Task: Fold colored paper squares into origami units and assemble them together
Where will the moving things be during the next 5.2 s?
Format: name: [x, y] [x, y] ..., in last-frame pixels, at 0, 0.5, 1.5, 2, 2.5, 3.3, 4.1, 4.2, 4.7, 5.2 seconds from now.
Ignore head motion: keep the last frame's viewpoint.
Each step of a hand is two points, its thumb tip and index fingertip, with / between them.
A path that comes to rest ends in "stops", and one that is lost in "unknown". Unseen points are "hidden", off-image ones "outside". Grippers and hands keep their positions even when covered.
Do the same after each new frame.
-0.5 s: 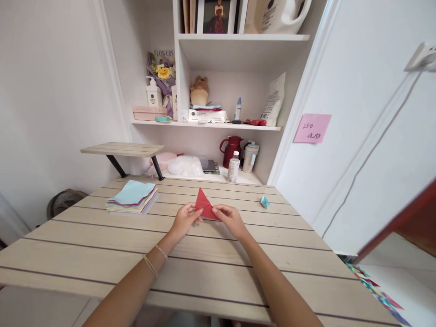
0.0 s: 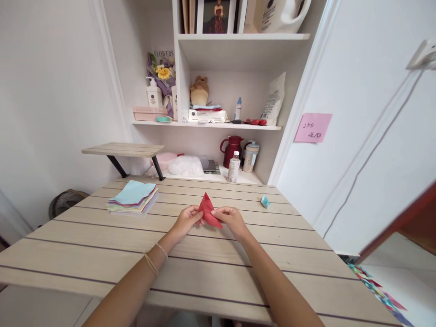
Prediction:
left hand: [204, 214]/[205, 214] [204, 214]/[206, 215] [200, 210]/[199, 203] [204, 215]/[201, 208] [207, 222]/[206, 210] [207, 221]/[205, 218] [207, 224]/[207, 219] [207, 222]/[207, 216] [206, 218]/[206, 215] [206, 218]/[207, 217]

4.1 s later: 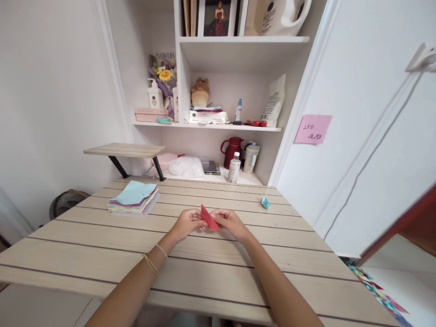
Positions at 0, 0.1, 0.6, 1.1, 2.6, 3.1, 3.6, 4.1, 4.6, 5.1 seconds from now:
left hand: [208, 224]/[207, 219] [208, 223]/[208, 217] [206, 218]/[207, 216] [207, 219]/[208, 218] [204, 216]/[203, 212] [206, 218]/[207, 216] [206, 220]/[207, 222] [207, 218]/[208, 217] [207, 220]/[210, 219] [206, 217]/[206, 221]

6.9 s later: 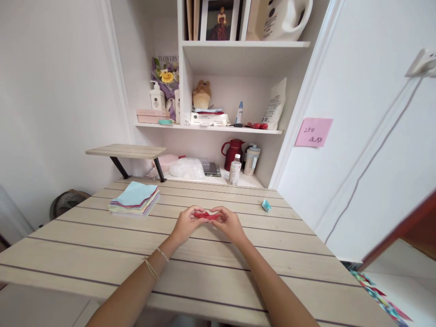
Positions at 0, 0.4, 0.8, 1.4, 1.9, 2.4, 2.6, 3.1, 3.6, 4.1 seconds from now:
red origami paper: [208, 216] [207, 217] [205, 212] [206, 214] [262, 198] [282, 212] [292, 218] [284, 215] stops
light blue origami paper: [136, 193] [136, 193] [136, 193] [136, 193] [136, 193] [136, 191] [137, 192] [139, 193] [181, 190] [219, 206]
left hand: [207, 220]/[205, 213] [205, 220]/[205, 212] [202, 212]/[202, 208] [197, 209]/[197, 205] [176, 199]/[176, 195] [147, 202]/[139, 199] [146, 204]/[144, 205] [143, 204]/[141, 206] [188, 210]/[191, 206] [207, 226]/[207, 215]
right hand: [212, 222]/[211, 213] [210, 222]/[210, 219] [215, 216]/[211, 211] [215, 218]/[210, 214] [268, 205]/[267, 203] unknown

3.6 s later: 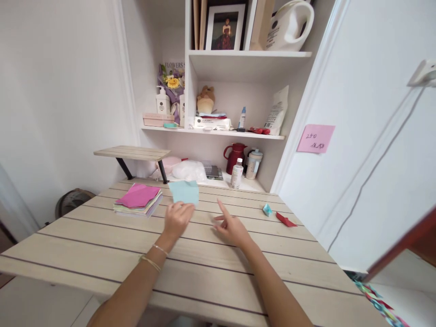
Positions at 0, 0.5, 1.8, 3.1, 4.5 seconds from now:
light blue origami paper: [185, 192] [221, 209] [208, 208] [208, 212] [211, 218]
left hand: [191, 212]/[194, 208] [209, 228]/[208, 217] [196, 208]/[189, 201] [206, 218]/[199, 204] [207, 220]/[203, 206]
right hand: [219, 228]/[220, 203] [224, 221]/[218, 212] [223, 213]/[220, 203] [214, 221]/[212, 222] [219, 217]/[214, 216]

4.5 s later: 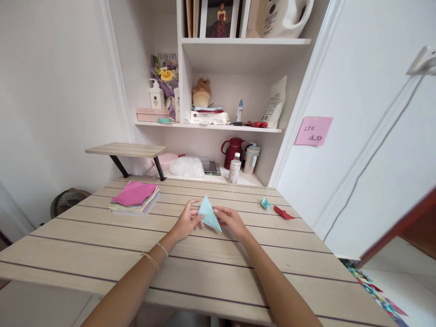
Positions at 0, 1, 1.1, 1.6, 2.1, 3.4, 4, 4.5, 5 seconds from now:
light blue origami paper: [208, 213] [209, 220] [209, 220] [210, 218] [211, 218] [211, 229] [209, 228] [210, 232] [211, 232]
left hand: [204, 216]/[201, 202] [205, 219]/[204, 219] [205, 219]/[204, 220] [205, 219]/[204, 220] [204, 217]/[204, 217] [202, 220]/[206, 221] [200, 215]/[207, 219] [205, 225]/[209, 226] [204, 223]/[207, 227]
right hand: [216, 212]/[212, 211] [213, 219]/[212, 222] [213, 218]/[212, 222] [213, 216]/[213, 208] [214, 219]/[211, 215] [212, 226]/[210, 226] [215, 220]/[213, 220] [212, 226]/[205, 224] [215, 230]/[203, 224]

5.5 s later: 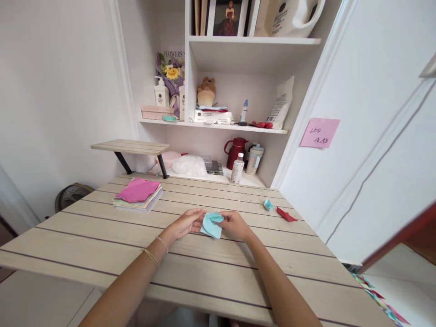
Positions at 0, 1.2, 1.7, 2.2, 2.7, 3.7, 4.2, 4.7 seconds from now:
light blue origami paper: [212, 224] [209, 214] [208, 214] [211, 215] [207, 216] [206, 213] [210, 219] [210, 218]
left hand: [205, 215]/[207, 215] [205, 217]/[206, 209] [203, 210]/[201, 205] [207, 220]/[206, 212] [201, 210]/[202, 211] [208, 218]/[206, 216] [209, 222]/[207, 222] [208, 223]/[208, 221]
right hand: [216, 224]/[211, 220] [216, 218]/[212, 210] [215, 219]/[211, 213] [221, 211]/[218, 210] [213, 224]/[211, 211] [213, 216]/[212, 215] stops

